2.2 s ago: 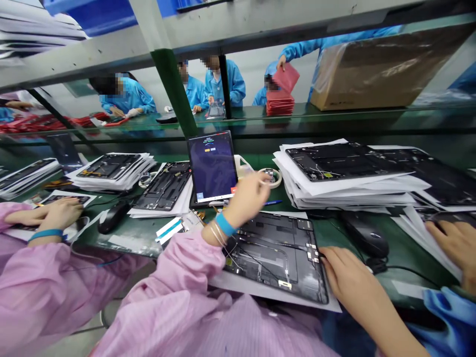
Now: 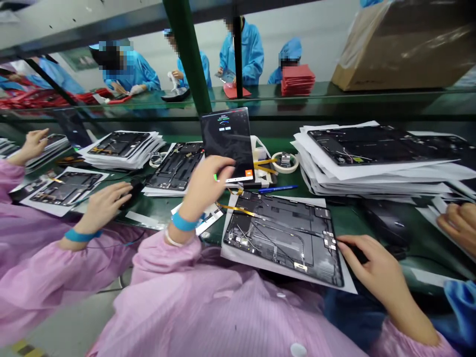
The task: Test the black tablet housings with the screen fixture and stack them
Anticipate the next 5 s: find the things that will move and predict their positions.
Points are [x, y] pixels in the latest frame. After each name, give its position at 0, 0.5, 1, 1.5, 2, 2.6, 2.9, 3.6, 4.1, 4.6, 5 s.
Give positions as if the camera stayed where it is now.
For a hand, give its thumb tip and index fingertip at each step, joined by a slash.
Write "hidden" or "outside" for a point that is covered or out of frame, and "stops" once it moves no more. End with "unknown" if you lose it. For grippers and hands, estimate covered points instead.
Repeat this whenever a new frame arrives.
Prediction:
black cable with small plug: hidden hidden hidden hidden hidden hidden hidden [343, 245] [338, 241] [360, 274] [385, 310]
left hand: [231, 167]/[234, 163] [211, 173]/[202, 160] [211, 167]/[213, 154] [235, 180]/[240, 165] [317, 203]/[308, 202] [311, 202]/[304, 205] [308, 203]/[301, 206] [309, 203]/[302, 206] [308, 203]/[302, 206] [308, 202]/[302, 205] [311, 202]/[305, 203]
right hand: [340, 245]/[337, 241] [341, 245]/[338, 240] [341, 246]/[338, 240] [341, 247]/[338, 241] [344, 241]/[334, 239] [351, 276]/[334, 254] [346, 273]/[335, 252] [347, 241]/[350, 243] [342, 241]/[338, 240] [342, 234]/[340, 224] [376, 217]/[394, 207]

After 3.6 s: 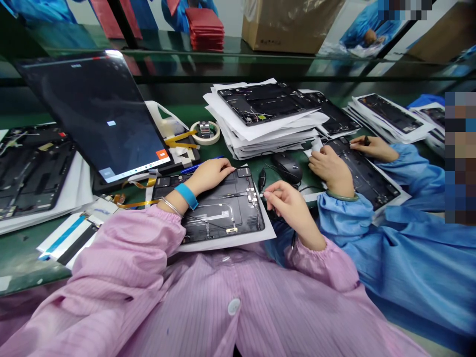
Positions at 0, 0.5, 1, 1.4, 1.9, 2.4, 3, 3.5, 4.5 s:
black cable with small plug: [264, 195] [261, 193] [277, 213] [292, 231] stops
right hand: [264, 193]/[267, 193] [261, 193]/[259, 194] [261, 187]/[259, 179] [283, 164]/[294, 152] [261, 183]/[263, 183] [291, 171]/[291, 183] [260, 192]/[258, 188] [258, 196]/[255, 186] [286, 166]/[296, 154]

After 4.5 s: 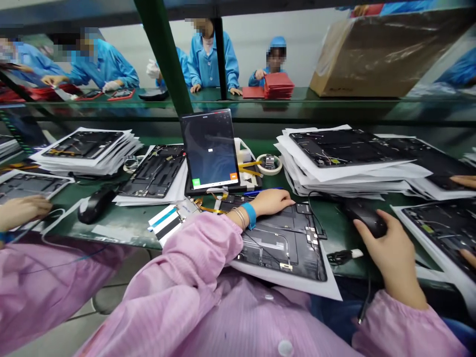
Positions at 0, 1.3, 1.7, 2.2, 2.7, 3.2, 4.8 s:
blue pen: [257, 192] [261, 187] [347, 244] [350, 231] [342, 226] [353, 229] [259, 204]
left hand: [295, 202]/[288, 205] [187, 182]/[183, 181] [204, 189]/[194, 177] [244, 234]/[240, 220] [244, 234]/[238, 224] [240, 223]/[238, 228] [228, 199]/[233, 200]
right hand: [355, 217]/[370, 207] [280, 189]/[277, 185] [316, 225]/[317, 221] [320, 220]/[322, 220] [313, 220]/[314, 222] [320, 222]/[320, 225] unknown

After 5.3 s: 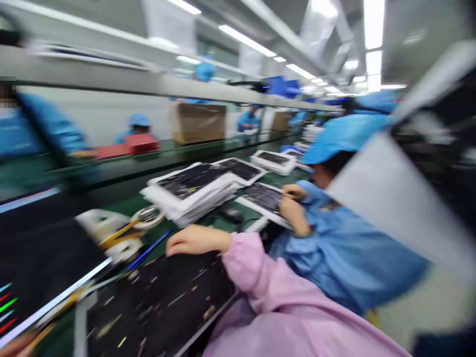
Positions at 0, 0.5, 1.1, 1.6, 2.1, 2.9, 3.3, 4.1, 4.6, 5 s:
black tablet housing with white paper sheet: [156, 302] [188, 220] outside hidden hidden outside stops
black tablet housing with white paper sheet: hidden hidden hidden outside outside [261, 261] [204, 243] [183, 282] stops
orange ribbon cable: hidden hidden [90, 296] [90, 296] [90, 296] [90, 296] [90, 296] [75, 301] [67, 304] [68, 303]
right hand: [171, 260]/[174, 260] [205, 190]/[207, 193] [127, 255]/[132, 241] [208, 281]/[208, 279] [289, 295]/[306, 259] [277, 290]/[256, 265] [226, 272]/[218, 259] [190, 320]/outside [150, 282]/[150, 282] [148, 285]/[149, 288]

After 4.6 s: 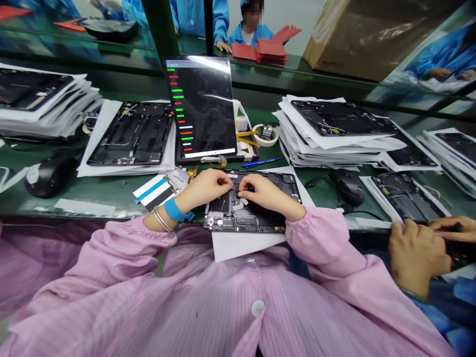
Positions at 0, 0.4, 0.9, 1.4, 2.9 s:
left hand: [230, 187]/[231, 189] [233, 192]/[235, 194] [233, 193]/[235, 196] [237, 192]/[237, 195] [250, 177]/[249, 171]
right hand: [238, 192]/[240, 192] [238, 193]/[239, 196] [238, 194]/[239, 196] [241, 194]/[239, 194] [322, 221]/[321, 222]

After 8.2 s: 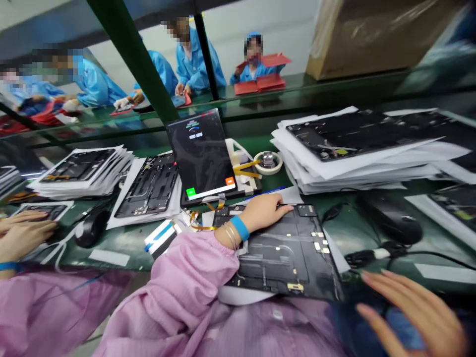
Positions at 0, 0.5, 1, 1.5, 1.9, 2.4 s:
black cable with small plug: hidden hidden [357, 293] [360, 290] [405, 327] [394, 327]

